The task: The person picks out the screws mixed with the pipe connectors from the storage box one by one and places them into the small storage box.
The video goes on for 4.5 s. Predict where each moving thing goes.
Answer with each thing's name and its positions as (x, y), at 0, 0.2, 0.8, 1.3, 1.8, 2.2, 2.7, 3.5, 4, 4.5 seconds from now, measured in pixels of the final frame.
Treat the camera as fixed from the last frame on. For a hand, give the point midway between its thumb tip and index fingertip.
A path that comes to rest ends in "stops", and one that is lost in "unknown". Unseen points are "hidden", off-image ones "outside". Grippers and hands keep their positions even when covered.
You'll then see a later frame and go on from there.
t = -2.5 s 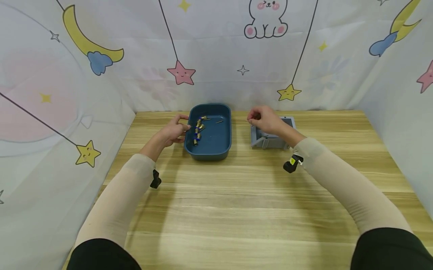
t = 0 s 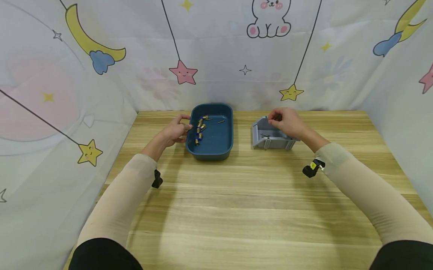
right hand: (264, 121) (263, 122) (256, 121) (248, 120) (241, 121) (236, 121) (228, 121) (219, 122) (209, 124) (205, 125)

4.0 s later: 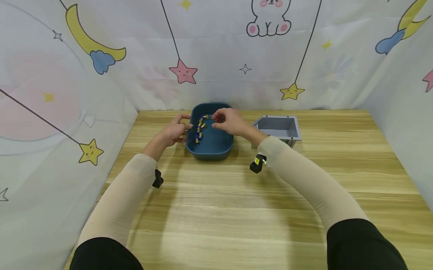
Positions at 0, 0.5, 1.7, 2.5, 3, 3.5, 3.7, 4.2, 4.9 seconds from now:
right hand: (209, 123) (205, 124) (200, 121) (200, 123) (202, 127) (202, 127) (202, 128) (204, 129) (205, 132)

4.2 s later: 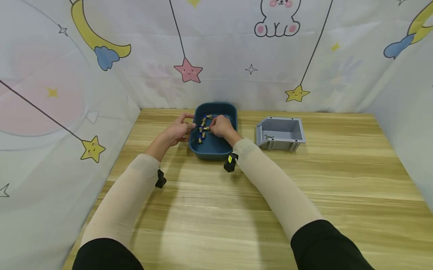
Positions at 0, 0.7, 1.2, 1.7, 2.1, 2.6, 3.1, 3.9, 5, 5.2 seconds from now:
small metal screw: hidden hidden hidden hidden hidden (204, 126) (202, 123) (211, 120) (224, 118) (225, 118)
right hand: (207, 129) (208, 132) (206, 133) (206, 133) (205, 131) (203, 127) (202, 123) (210, 121) (223, 119) (225, 120)

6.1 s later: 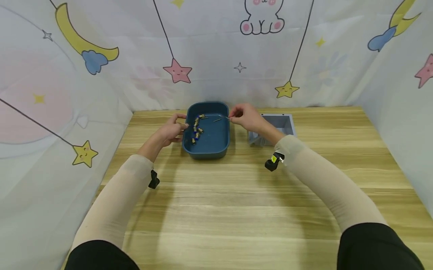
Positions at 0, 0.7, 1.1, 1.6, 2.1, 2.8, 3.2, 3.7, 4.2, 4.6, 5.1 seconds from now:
small metal screw: (226, 117) (235, 116) (238, 115) (244, 112) (250, 112) (258, 113) (262, 115) (263, 118) (263, 119) hidden hidden
right hand: (226, 119) (234, 118) (236, 117) (242, 114) (248, 115) (255, 114) (259, 116) (259, 120) (260, 121) (260, 120) (250, 118)

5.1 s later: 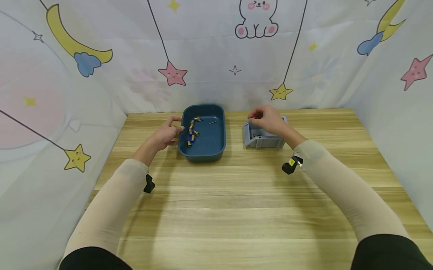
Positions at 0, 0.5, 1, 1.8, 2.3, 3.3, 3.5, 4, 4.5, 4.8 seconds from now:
right hand: (245, 120) (233, 119) (224, 116) (213, 118) (208, 118) stops

